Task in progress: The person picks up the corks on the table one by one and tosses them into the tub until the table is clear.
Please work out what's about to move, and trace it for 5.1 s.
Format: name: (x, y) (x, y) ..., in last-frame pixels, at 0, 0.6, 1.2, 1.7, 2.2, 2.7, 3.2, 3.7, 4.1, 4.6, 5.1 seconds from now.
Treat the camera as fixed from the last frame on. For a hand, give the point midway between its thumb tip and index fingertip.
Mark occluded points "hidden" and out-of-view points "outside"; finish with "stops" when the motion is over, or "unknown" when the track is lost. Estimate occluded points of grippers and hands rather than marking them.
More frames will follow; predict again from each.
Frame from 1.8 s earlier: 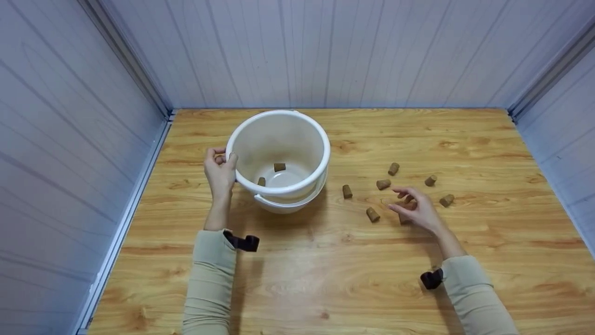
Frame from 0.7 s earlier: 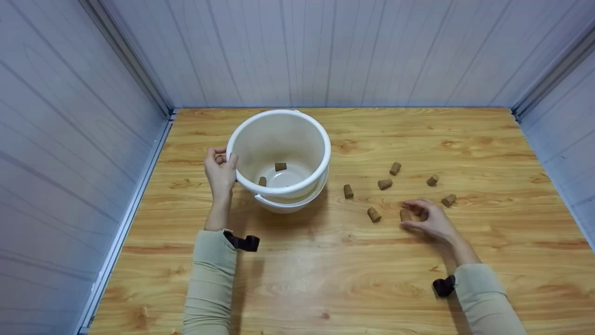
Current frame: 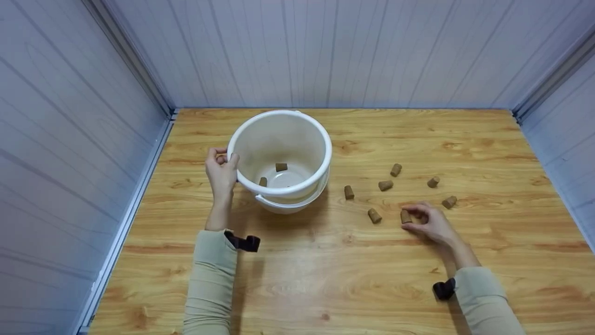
brown cork: (406, 216) (405, 215) (403, 212) (399, 204) (392, 196) (383, 188) (373, 177) (360, 162) (344, 153) (324, 147) (306, 145)
right hand: (400, 215) (399, 215) (399, 212) (395, 205) (387, 197) (379, 189) (368, 180) (355, 163) (340, 154) (320, 148) (301, 146)

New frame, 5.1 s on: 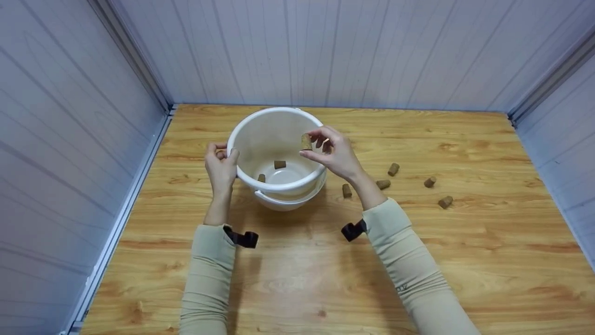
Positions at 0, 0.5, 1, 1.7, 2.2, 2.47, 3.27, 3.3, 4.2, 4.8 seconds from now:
brown cork: (306, 142) (293, 139) (287, 140) (271, 176) stops
right hand: (301, 143) (288, 141) (283, 137) (288, 138) (300, 144) (308, 147) (331, 158) (332, 159) (355, 174) (365, 183)

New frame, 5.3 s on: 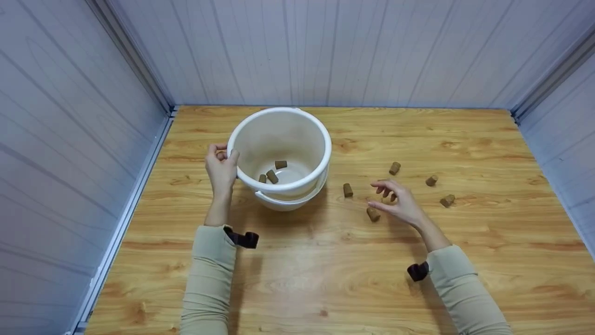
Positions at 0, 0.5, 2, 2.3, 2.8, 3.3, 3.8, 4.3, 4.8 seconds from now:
brown cork: (373, 214) (373, 214) (373, 213) (373, 212) (373, 212) (370, 209) (366, 203) (362, 198) (354, 190)
right hand: (369, 193) (369, 203) (367, 212) (366, 212) (367, 211) (365, 208) (362, 202) (357, 197) (350, 191)

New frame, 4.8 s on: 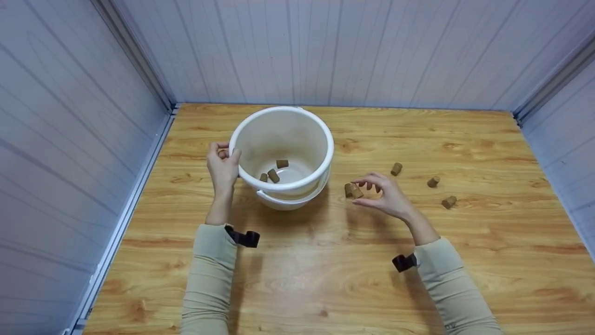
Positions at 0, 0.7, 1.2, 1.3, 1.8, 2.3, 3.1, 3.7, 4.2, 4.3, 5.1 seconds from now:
brown cork: (356, 191) (344, 182) (328, 170) (324, 167) (309, 157) (297, 151) (304, 175) stops
right hand: (351, 191) (339, 182) (322, 170) (318, 167) (304, 157) (292, 151) (287, 149) (293, 151) (306, 150) (309, 149) (329, 152)

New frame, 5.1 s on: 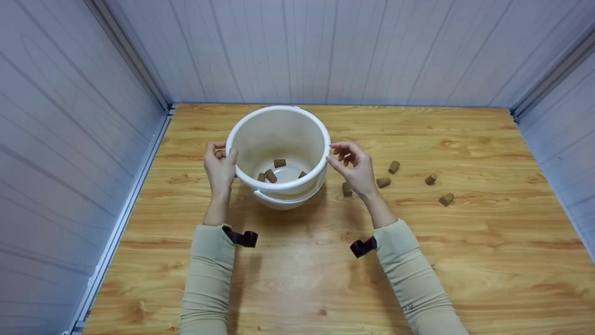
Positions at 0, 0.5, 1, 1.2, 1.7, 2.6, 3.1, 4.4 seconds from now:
right hand: (327, 151) (336, 158) (339, 167) (340, 172) (341, 179) (342, 186) stops

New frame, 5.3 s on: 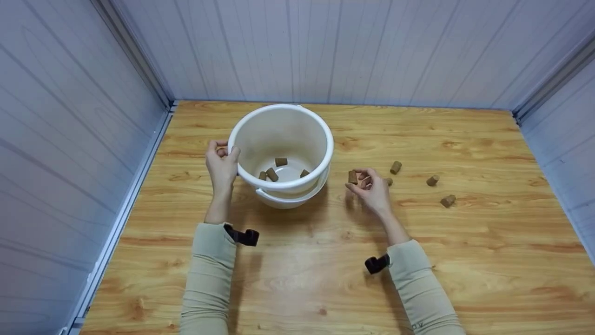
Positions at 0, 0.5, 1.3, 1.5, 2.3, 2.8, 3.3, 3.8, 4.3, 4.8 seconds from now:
brown cork: (352, 177) (351, 172) (340, 163) (336, 159) (316, 145) (306, 141) (303, 140) hidden hidden hidden
right hand: (348, 176) (346, 171) (335, 163) (330, 159) (311, 145) (300, 141) (296, 140) (298, 141) (308, 146) (318, 151)

